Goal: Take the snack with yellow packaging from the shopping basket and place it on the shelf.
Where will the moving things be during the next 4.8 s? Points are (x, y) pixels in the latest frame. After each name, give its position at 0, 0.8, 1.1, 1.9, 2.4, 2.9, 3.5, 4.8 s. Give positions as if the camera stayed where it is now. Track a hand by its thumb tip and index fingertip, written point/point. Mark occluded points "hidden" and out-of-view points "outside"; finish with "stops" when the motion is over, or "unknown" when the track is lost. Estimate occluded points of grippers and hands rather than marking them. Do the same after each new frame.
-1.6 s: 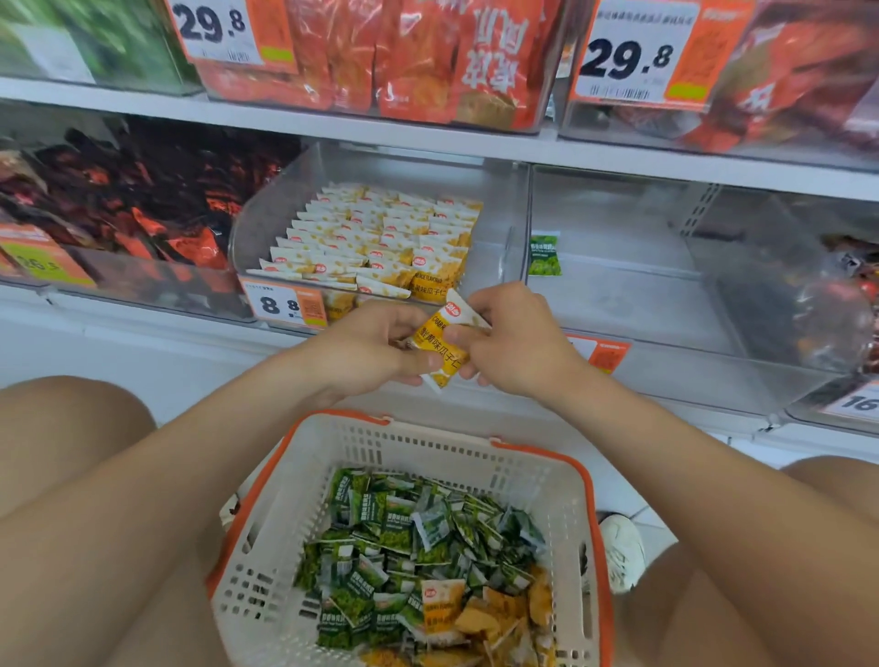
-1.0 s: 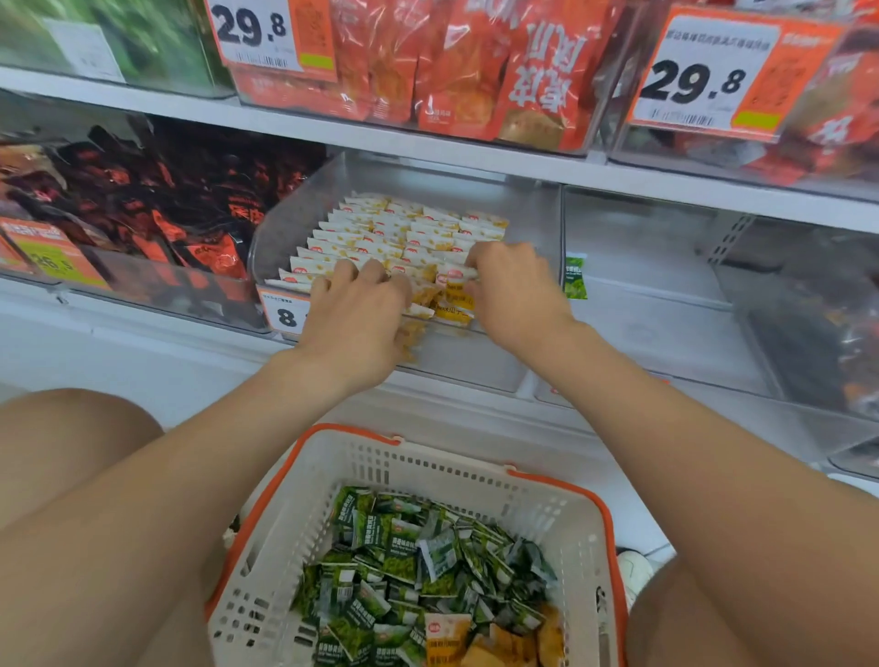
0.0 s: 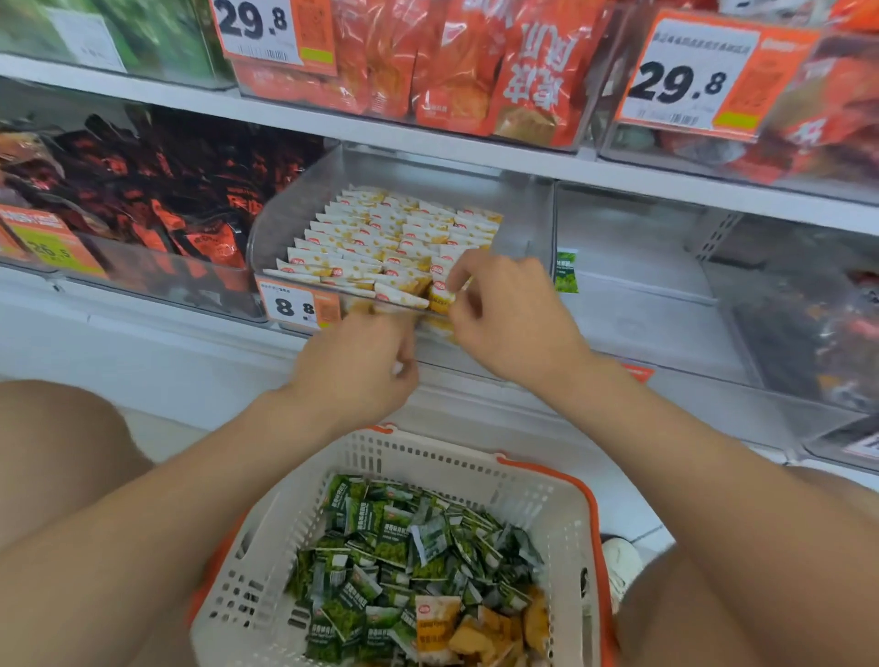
yellow and white snack packet: outside outside outside (431, 571) (434, 398) (456, 320) (459, 277) (439, 314)
left hand: (411, 358)/(405, 356) outside/(394, 660) outside (415, 541)/(427, 555) (433, 363)/(446, 384) (450, 337)/(460, 331) (418, 322)/(413, 278) (429, 379)/(410, 368)
right hand: (464, 297)/(454, 293) (464, 552)/(446, 558) (462, 543)/(451, 551) (480, 505)/(448, 490) (446, 414)/(435, 383) (469, 301)/(469, 328) (469, 281)/(475, 248) (453, 352)/(459, 351)

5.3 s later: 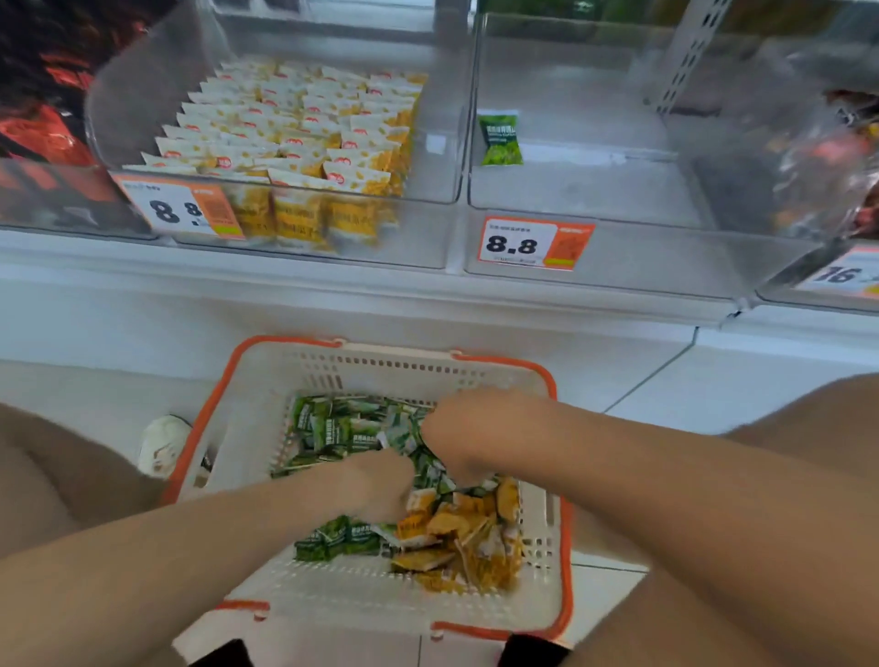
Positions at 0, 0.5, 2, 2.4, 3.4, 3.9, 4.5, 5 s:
yellow and white snack packet: (416, 514) (416, 522) (367, 107) (350, 204) (344, 220) (348, 213) stops
left hand: (395, 506)/(379, 506) (406, 514)/(404, 509) (326, 213)/(306, 156) (300, 227)/(304, 201) (316, 216)/(307, 133) (325, 151)/(308, 111) (323, 160)/(317, 117) (292, 157)/(275, 109)
right hand: (464, 454)/(449, 448) (465, 439)/(454, 441) (373, 103)/(377, 77) (363, 177)/(360, 195) (328, 233)/(344, 195) (381, 90)/(425, 102) (364, 77)/(404, 86) (313, 187)/(350, 175)

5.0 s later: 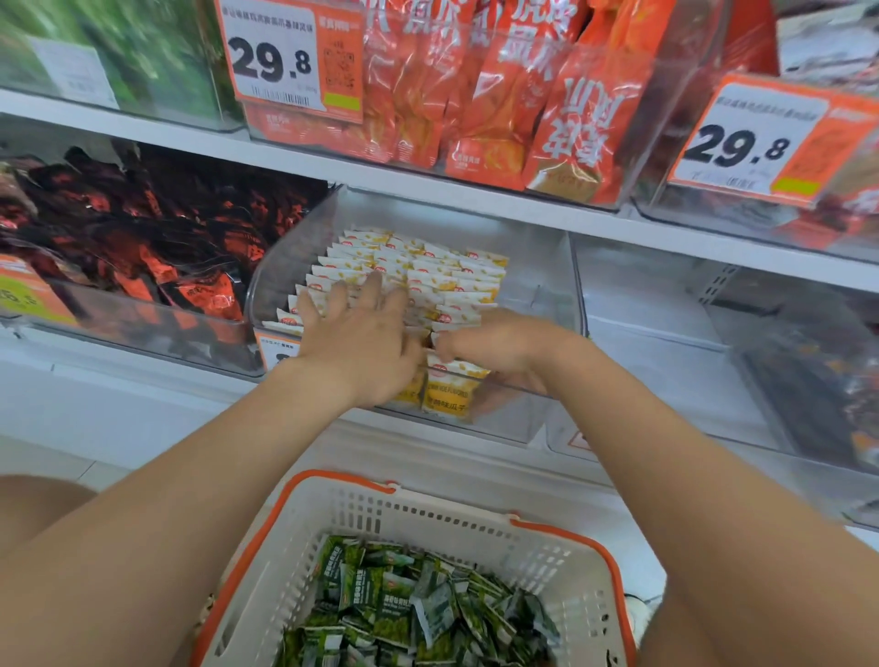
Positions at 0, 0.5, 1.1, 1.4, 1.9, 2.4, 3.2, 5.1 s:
yellow and white snack packet: hidden hidden outside outside outside (541, 527) (546, 434) hidden
left hand: (412, 333)/(400, 286) (405, 333)/(394, 302) (490, 627)/(462, 623) outside outside (522, 546)/(524, 530) (524, 468)/(512, 446) (461, 351)/(446, 309)
right hand: (432, 364)/(451, 344) (456, 354)/(464, 343) (548, 597)/(550, 592) (572, 643)/(550, 630) (582, 603)/(566, 605) (535, 547)/(562, 544) (535, 431)/(544, 427) unknown

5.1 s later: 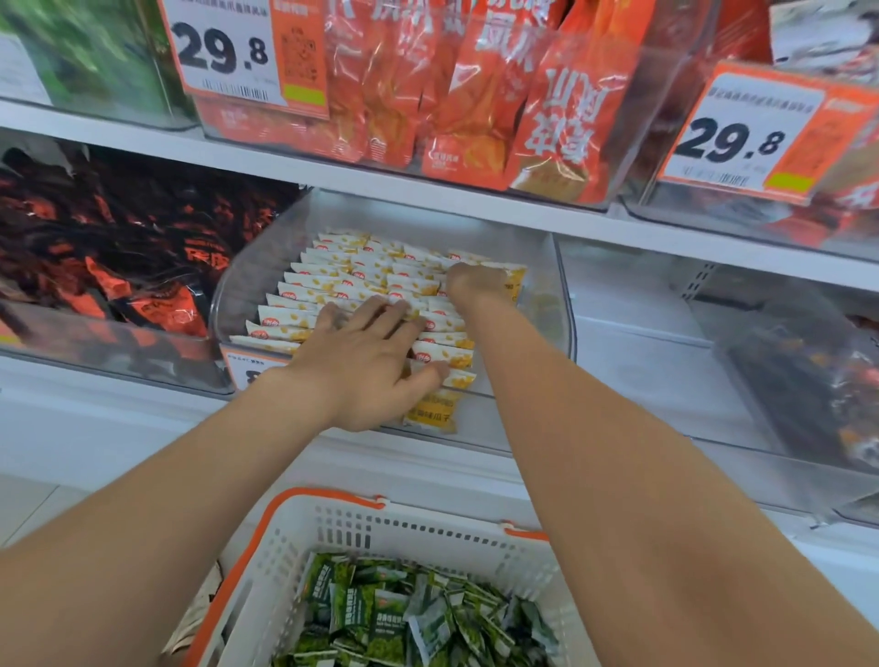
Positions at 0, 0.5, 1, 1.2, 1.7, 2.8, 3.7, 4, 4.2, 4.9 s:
yellow and white snack packet: hidden hidden outside outside outside (523, 487) (531, 419) (520, 400) (513, 327) hidden
left hand: (445, 360)/(428, 315) (444, 358)/(428, 318) (464, 492)/(448, 478) (474, 626)/(448, 613) outside (517, 499)/(512, 478) (509, 443)/(514, 389) (481, 401)/(504, 352) (476, 351)/(471, 306) (449, 366)/(440, 322)

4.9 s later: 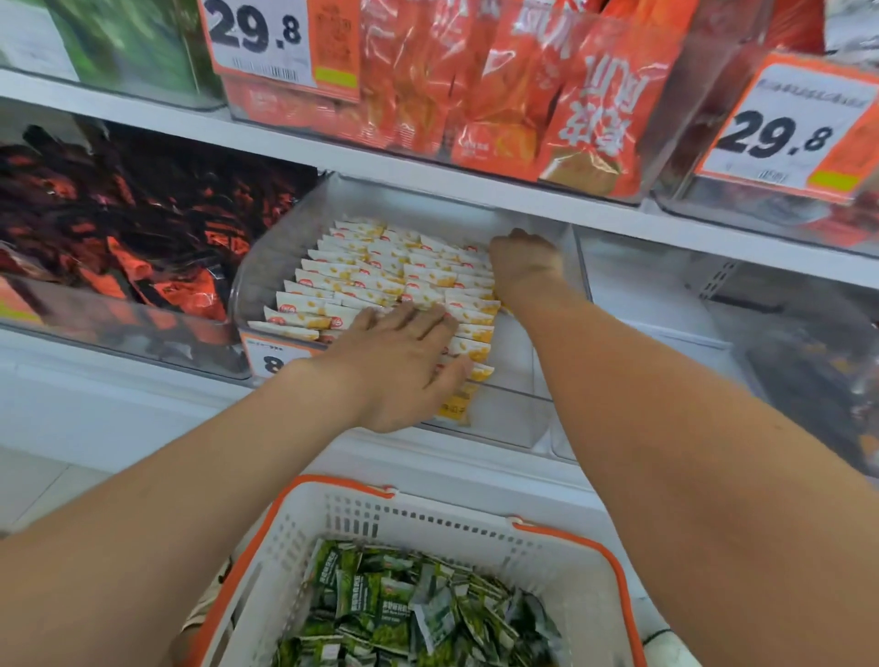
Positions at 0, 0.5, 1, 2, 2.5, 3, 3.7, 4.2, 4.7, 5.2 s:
yellow and white snack packet: outside outside outside outside (530, 565) (545, 471) (513, 313) (524, 311) (503, 310) (514, 296)
left hand: (467, 359)/(457, 315) (464, 358)/(451, 318) (505, 578)/(489, 564) (483, 631)/(470, 645) (529, 597)/(519, 532) (535, 488)/(525, 440) (480, 363)/(456, 320) (475, 366)/(456, 329) (475, 367)/(458, 333) (493, 382)/(475, 354)
right hand: (522, 274)/(509, 255) (514, 293)/(513, 274) (545, 572)/(524, 571) (573, 657)/outside (534, 520)/(519, 501) (565, 461)/(551, 449) (547, 309)/(531, 287) (536, 277)/(522, 264) (523, 275)/(506, 256) (540, 357)/(530, 336)

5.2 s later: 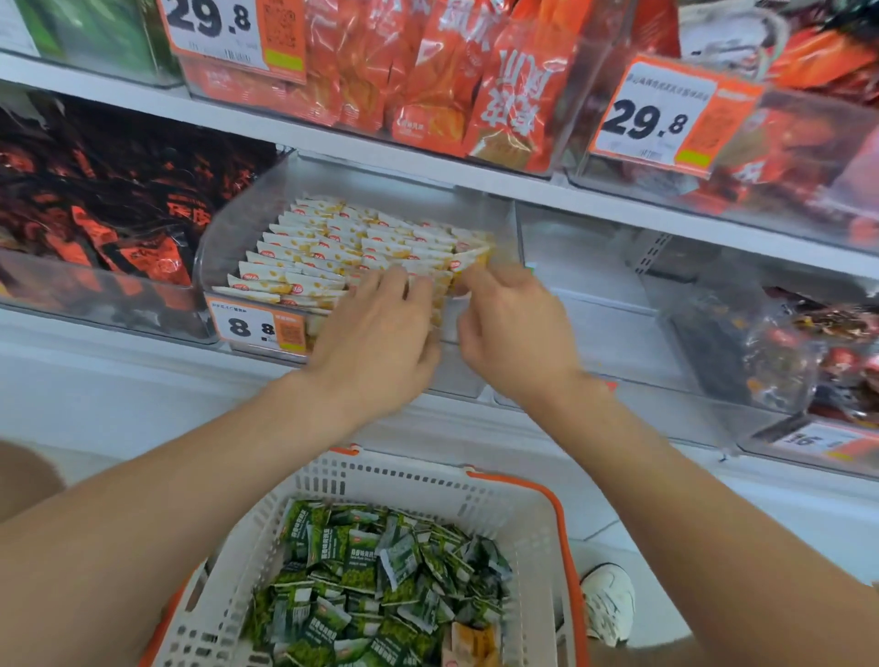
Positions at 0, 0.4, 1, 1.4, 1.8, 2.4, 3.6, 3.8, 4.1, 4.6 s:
yellow and white snack packet: outside outside outside outside (463, 586) (503, 443) (460, 285) (460, 292) (463, 291) hidden
left hand: (436, 335)/(421, 312) (468, 566)/(446, 575) (449, 590)/(437, 612) (442, 594)/(428, 611) (436, 580)/(436, 525) (476, 443)/(471, 416) (411, 316)/(401, 295) (412, 319)/(400, 295) (411, 317)/(400, 294) (411, 326)/(398, 296)
right hand: (476, 312)/(468, 295) (522, 582)/(503, 596) (511, 664)/(498, 659) outside (472, 557)/(459, 572) (474, 443)/(473, 422) (478, 263)/(468, 241) (473, 259)/(459, 241) (476, 260)/(468, 237) (468, 283)/(461, 266)

